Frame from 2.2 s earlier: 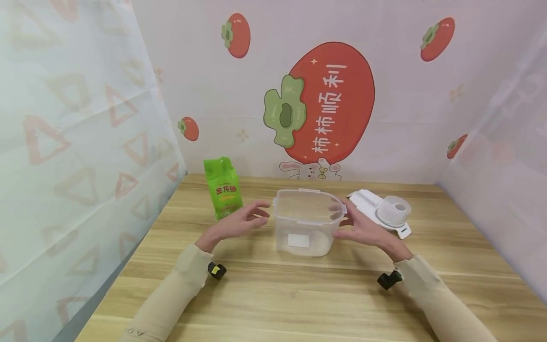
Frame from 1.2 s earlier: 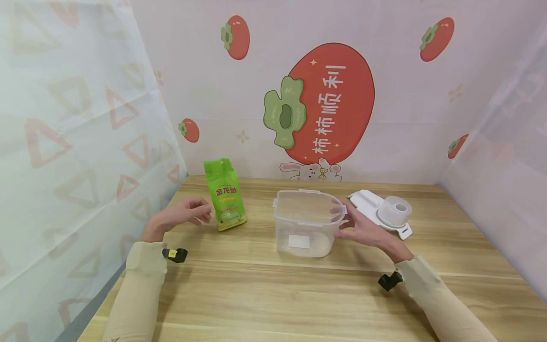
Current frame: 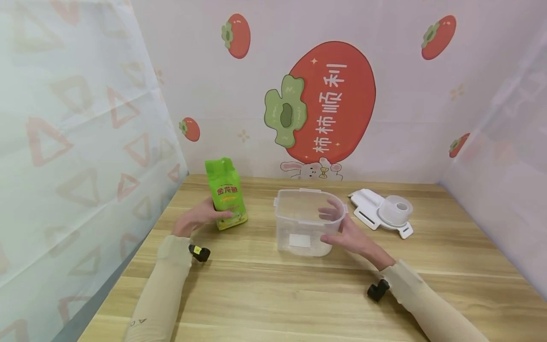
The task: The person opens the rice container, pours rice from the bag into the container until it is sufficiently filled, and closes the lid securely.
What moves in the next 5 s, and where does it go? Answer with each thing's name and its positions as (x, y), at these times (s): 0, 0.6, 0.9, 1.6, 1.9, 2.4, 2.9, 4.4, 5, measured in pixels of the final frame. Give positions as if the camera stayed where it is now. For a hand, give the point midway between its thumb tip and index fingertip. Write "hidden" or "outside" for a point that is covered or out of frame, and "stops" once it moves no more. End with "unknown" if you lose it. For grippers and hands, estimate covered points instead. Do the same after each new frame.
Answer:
green rice bag: (227, 194) (226, 194) (226, 193) (227, 190) (229, 190) (239, 191) (241, 186) (264, 184) (273, 186)
left hand: (233, 206) (234, 208) (234, 209) (235, 209) (237, 207) (241, 207) (246, 204) (252, 199) (260, 199)

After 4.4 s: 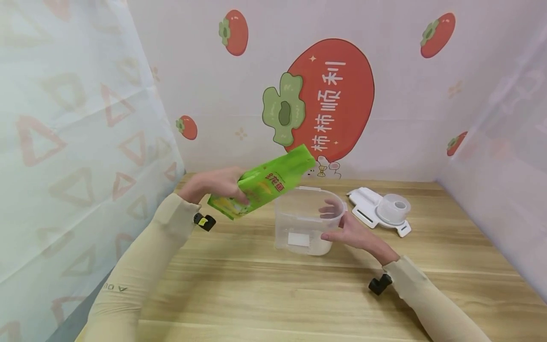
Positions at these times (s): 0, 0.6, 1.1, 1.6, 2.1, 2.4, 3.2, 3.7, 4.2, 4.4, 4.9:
green rice bag: (263, 183) (272, 186) (280, 190) (282, 190) (284, 189) (286, 188) (290, 188) (293, 190) (298, 190) stops
left hand: (251, 199) (259, 198) (263, 200) (265, 197) (266, 195) (266, 194) (280, 184) (280, 192) (280, 191) (277, 188) (280, 185)

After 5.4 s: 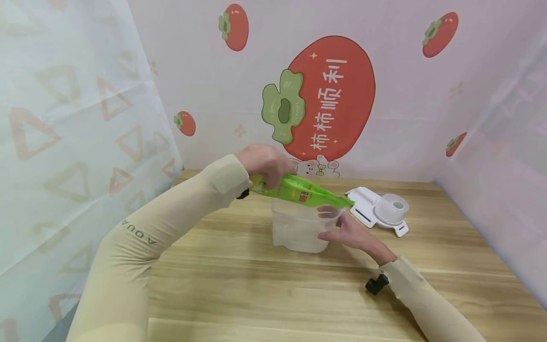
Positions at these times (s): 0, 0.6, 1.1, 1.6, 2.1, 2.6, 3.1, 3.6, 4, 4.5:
left hand: (278, 185) (277, 184) (272, 184) (270, 185) (273, 187) (275, 184) (277, 183) (279, 180) (282, 179) (284, 174)

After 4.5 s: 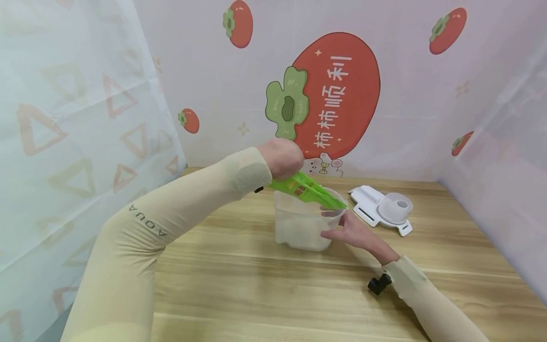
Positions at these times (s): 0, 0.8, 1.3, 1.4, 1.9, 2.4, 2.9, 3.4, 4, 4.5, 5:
green rice bag: (303, 188) (305, 190) (304, 189) (304, 188) (310, 183) (293, 182) (282, 188) (265, 183) (252, 191) (244, 198) (238, 205)
left hand: (287, 172) (293, 171) (294, 172) (293, 171) (293, 172) (287, 181) (277, 190) (262, 191) (250, 186) (243, 190) (231, 201)

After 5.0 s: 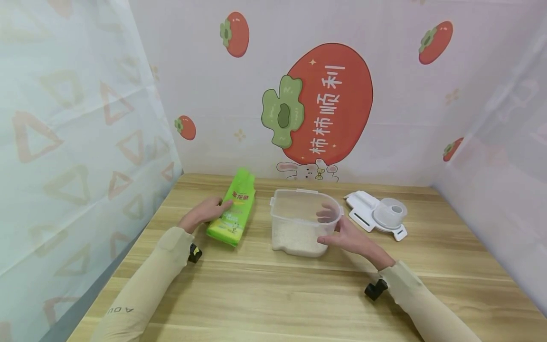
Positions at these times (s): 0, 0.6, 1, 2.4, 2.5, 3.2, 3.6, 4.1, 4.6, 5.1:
left hand: (228, 207) (223, 212) (220, 211) (247, 199) (249, 199) (278, 212) (282, 213) (284, 214) stops
right hand: (321, 222) (321, 222) (320, 223) (321, 223) (321, 223) (324, 224) (326, 223) (343, 214) (363, 198) (375, 197)

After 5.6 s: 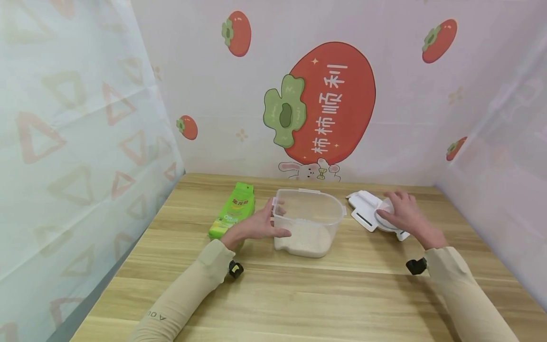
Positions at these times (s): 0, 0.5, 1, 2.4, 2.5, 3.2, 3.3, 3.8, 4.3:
white container lid with measuring cup: (377, 213) (377, 212) (378, 211) (363, 189) (359, 187) (337, 187) (334, 186) (313, 198) (312, 199)
right hand: (383, 203) (384, 206) (384, 203) (380, 178) (378, 175) (361, 175) (357, 175) (335, 184) (330, 187)

